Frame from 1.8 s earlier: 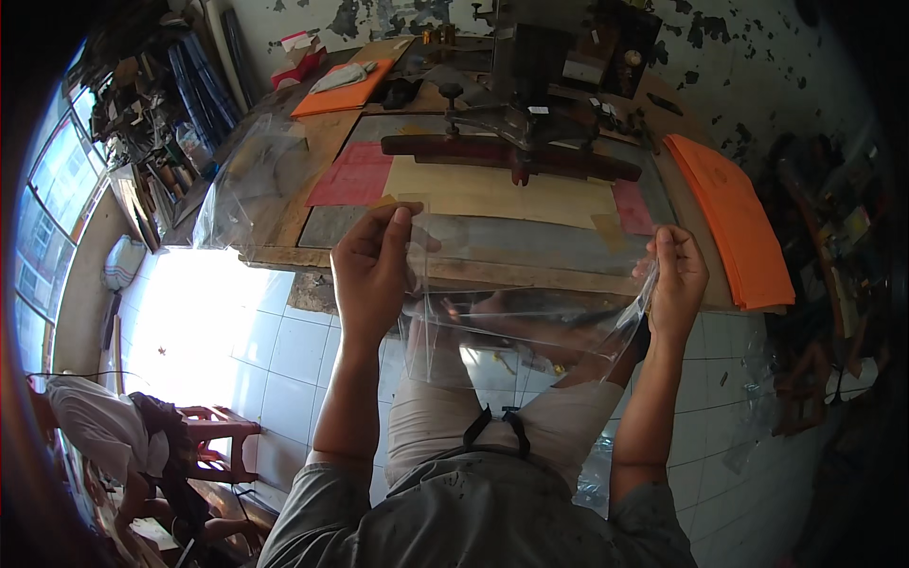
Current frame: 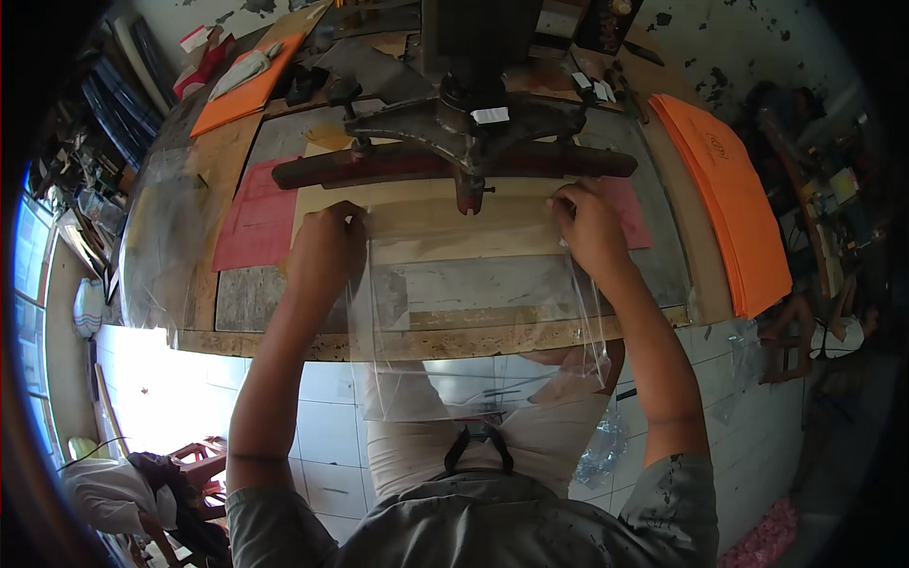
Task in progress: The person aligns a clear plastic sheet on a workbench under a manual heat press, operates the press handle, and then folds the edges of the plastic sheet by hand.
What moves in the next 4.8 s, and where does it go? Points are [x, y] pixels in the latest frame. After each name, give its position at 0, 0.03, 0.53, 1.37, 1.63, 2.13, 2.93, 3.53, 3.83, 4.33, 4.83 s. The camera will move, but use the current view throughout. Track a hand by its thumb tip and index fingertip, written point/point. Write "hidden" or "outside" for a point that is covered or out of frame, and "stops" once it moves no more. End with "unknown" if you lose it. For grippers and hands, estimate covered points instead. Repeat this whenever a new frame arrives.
clear plastic sheet: [476, 305] [476, 305] [474, 301] [479, 300] [480, 298] [482, 296] [480, 296] [483, 283] stops
left hand: [358, 218]/[360, 213] [357, 221]/[359, 214] [357, 224]/[360, 208] [361, 220]/[365, 205] [362, 219]/[366, 206] [366, 218]/[369, 204] [369, 212]/[369, 201] [371, 204]/[371, 188] stops
right hand: [556, 202]/[558, 201] [556, 204]/[557, 202] [570, 212]/[559, 197] [574, 208]/[564, 192] [575, 206]/[567, 192] [581, 204]/[570, 190] [580, 203]/[569, 186] [572, 199]/[563, 185] stops

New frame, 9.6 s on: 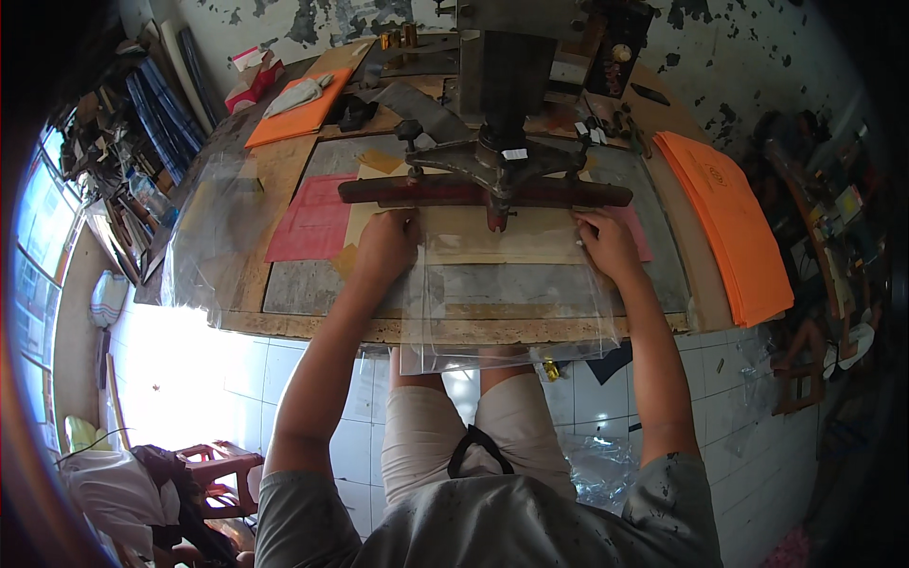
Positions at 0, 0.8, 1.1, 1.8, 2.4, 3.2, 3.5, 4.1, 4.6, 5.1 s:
left hand: [415, 221]/[413, 211] [416, 222]/[413, 212] [416, 223]/[414, 212] [417, 225]/[419, 218] [416, 226]/[418, 220] [416, 224]/[417, 213] [415, 223]/[415, 211] [373, 346]/[342, 330] [379, 333]/[342, 330] [375, 335]/[342, 328]
right hand: [582, 225]/[576, 213] [582, 225]/[576, 212] [582, 225]/[576, 213] [584, 226]/[576, 216] [584, 226]/[577, 216] [583, 222]/[577, 212] [584, 225]/[579, 214] [600, 335]/[638, 322] stops

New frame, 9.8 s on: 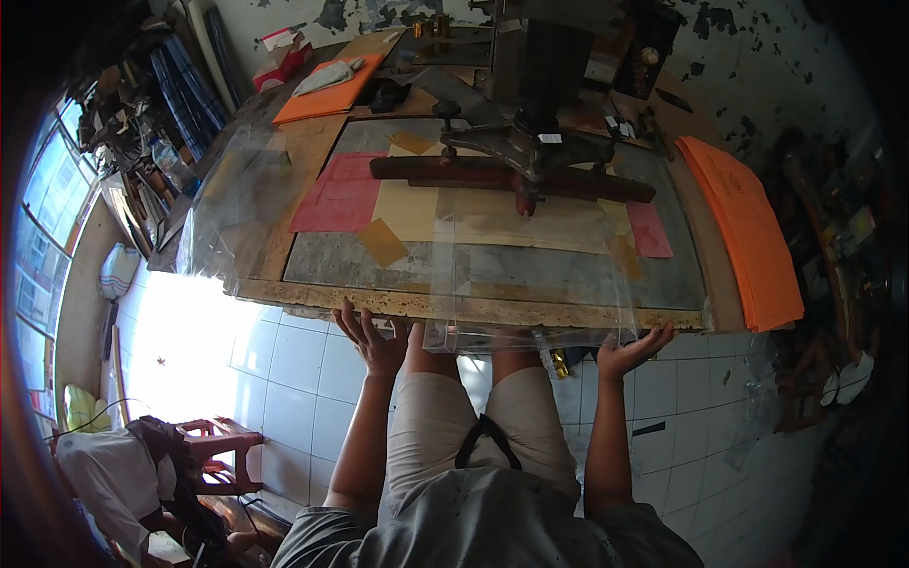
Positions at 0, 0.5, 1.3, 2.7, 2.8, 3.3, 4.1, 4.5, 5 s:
clear plastic sheet: [527, 277] [527, 277] [529, 277] [526, 277] [525, 280] [516, 300] [519, 314] [521, 317] [525, 320]
left hand: [393, 314]/[362, 305] [392, 317]/[362, 305] [457, 239]/[454, 208] [433, 215]/[429, 209] [433, 215]/[428, 209] [431, 218]/[419, 218] [412, 259]/[405, 252] [414, 261]/[406, 220] [414, 264]/[406, 220]
right hand: [613, 328]/[655, 322] [615, 327]/[657, 323] [603, 225]/[595, 213] [614, 221]/[618, 222] [613, 222]/[618, 222] [612, 227]/[617, 227] [623, 281]/[627, 276] [619, 286]/[618, 273] [623, 287]/[624, 266]

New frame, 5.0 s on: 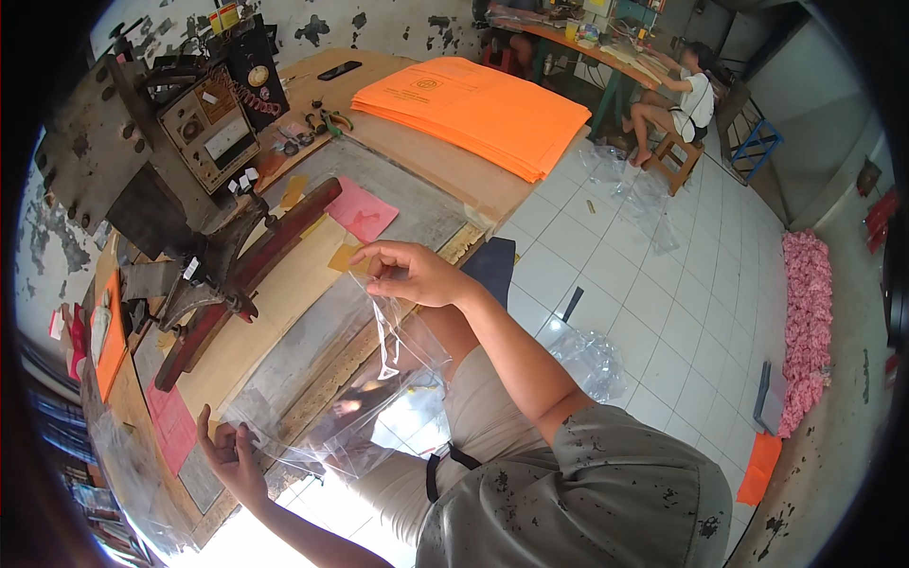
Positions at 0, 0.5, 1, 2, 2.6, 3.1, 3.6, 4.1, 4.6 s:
clear plastic sheet: [341, 383] [341, 384] [339, 385] [337, 385] [338, 384] [421, 397] [468, 377] [465, 384] [473, 392]
left hand: [239, 427]/[205, 405] [240, 430]/[218, 408] [241, 429]/[216, 405] [243, 429]/[220, 404] [246, 427]/[224, 402] [293, 431]/[270, 401] [342, 400]/[309, 365] [370, 413]/[373, 396] [371, 448]/[371, 444]
right hand: [369, 290]/[355, 271] [372, 294]/[355, 278] [376, 296]/[351, 281] [379, 296]/[352, 282] [376, 293]/[356, 279] [511, 310]/[495, 293] [567, 281]/[563, 280] [572, 275]/[564, 276] [578, 294]/[571, 294]

